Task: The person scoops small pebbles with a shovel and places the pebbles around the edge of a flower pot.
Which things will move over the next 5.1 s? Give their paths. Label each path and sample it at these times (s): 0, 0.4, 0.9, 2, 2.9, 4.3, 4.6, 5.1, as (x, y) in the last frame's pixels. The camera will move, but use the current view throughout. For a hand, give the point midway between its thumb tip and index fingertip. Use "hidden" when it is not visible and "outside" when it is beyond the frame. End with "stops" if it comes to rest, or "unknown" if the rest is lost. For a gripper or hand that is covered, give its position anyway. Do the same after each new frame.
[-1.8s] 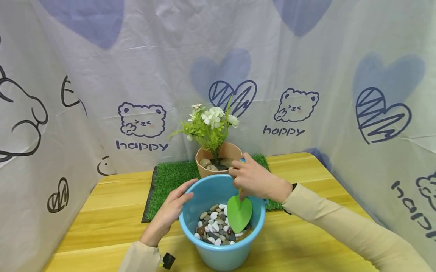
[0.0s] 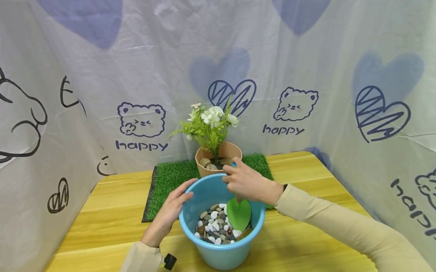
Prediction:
green shovel with yellow handle: (238, 201) (237, 204) (240, 205) (240, 214) (236, 216) (228, 214) stops
large flat brown stone: (244, 235) (244, 235) (238, 238) (225, 239) (221, 239) (213, 239) stops
right hand: (235, 193) (234, 198) (234, 198) (234, 208) (231, 206) (228, 207) stops

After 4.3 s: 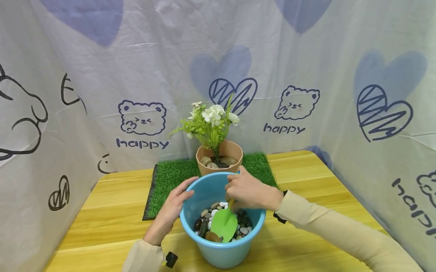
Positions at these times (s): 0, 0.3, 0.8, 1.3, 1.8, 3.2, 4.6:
green shovel with yellow handle: (228, 213) (229, 214) (227, 212) (222, 208) (223, 206) (224, 204) (219, 205)
large dark gray oval stone: (203, 229) (202, 228) (201, 226) hidden hidden (205, 225) (197, 221)
right hand: (229, 206) (228, 206) (226, 207) (222, 201) (224, 197) (225, 198) (221, 195)

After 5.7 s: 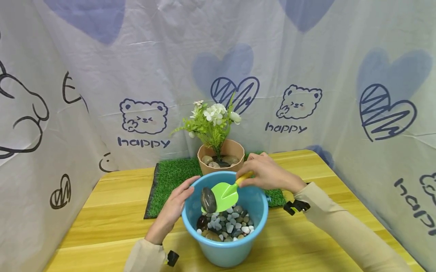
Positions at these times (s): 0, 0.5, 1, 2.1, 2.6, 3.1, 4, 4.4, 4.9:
green shovel with yellow handle: (232, 188) (238, 186) (237, 185) (237, 184) (241, 176) (247, 159) (244, 150) (243, 144) (241, 141)
large dark gray oval stone: (209, 200) (214, 195) (213, 192) (214, 191) (217, 181) (226, 159) (226, 156) (223, 161) (222, 163)
right hand: (235, 181) (240, 178) (240, 179) (240, 178) (244, 171) (251, 157) (245, 147) (243, 141) (240, 138)

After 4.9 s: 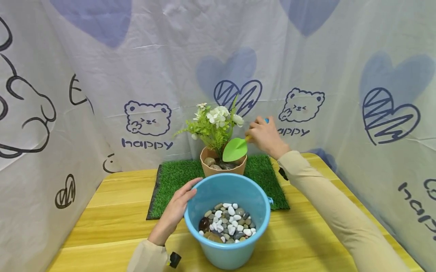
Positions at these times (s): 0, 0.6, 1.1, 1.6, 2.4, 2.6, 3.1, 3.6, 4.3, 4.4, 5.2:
green shovel with yellow handle: (243, 143) (232, 145) (235, 146) (241, 144) (243, 150) (242, 152) (244, 154) (244, 155) (233, 176) (232, 177) (234, 196)
right hand: (243, 140) (233, 140) (235, 140) (242, 140) (247, 149) (246, 151) (246, 154) (246, 155) (239, 172) (240, 175) (238, 191)

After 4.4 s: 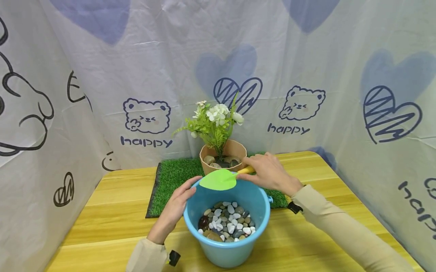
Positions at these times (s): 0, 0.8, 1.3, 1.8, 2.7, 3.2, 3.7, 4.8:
green shovel with yellow handle: (232, 176) (233, 195) (231, 203) (227, 204) (224, 195) (224, 196) stops
glossy dark red pebble: (204, 222) (204, 222) (204, 222) (203, 223) (197, 213) stops
right hand: (240, 174) (238, 190) (234, 195) (230, 196) (229, 188) stops

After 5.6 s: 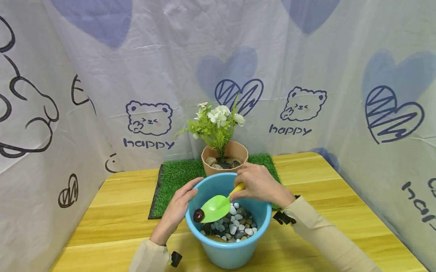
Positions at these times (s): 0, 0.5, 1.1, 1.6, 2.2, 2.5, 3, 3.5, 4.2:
green shovel with yellow handle: (227, 199) (228, 197) (232, 196) (240, 181) (242, 162) (241, 157) (241, 156) (240, 156) (243, 151)
glossy dark red pebble: (198, 215) (199, 210) (205, 207) (215, 189) (222, 166) (223, 158) (225, 161) (228, 168) hidden
right hand: (231, 193) (232, 191) (236, 189) (245, 178) (251, 162) (248, 157) (246, 156) (244, 155) (245, 149)

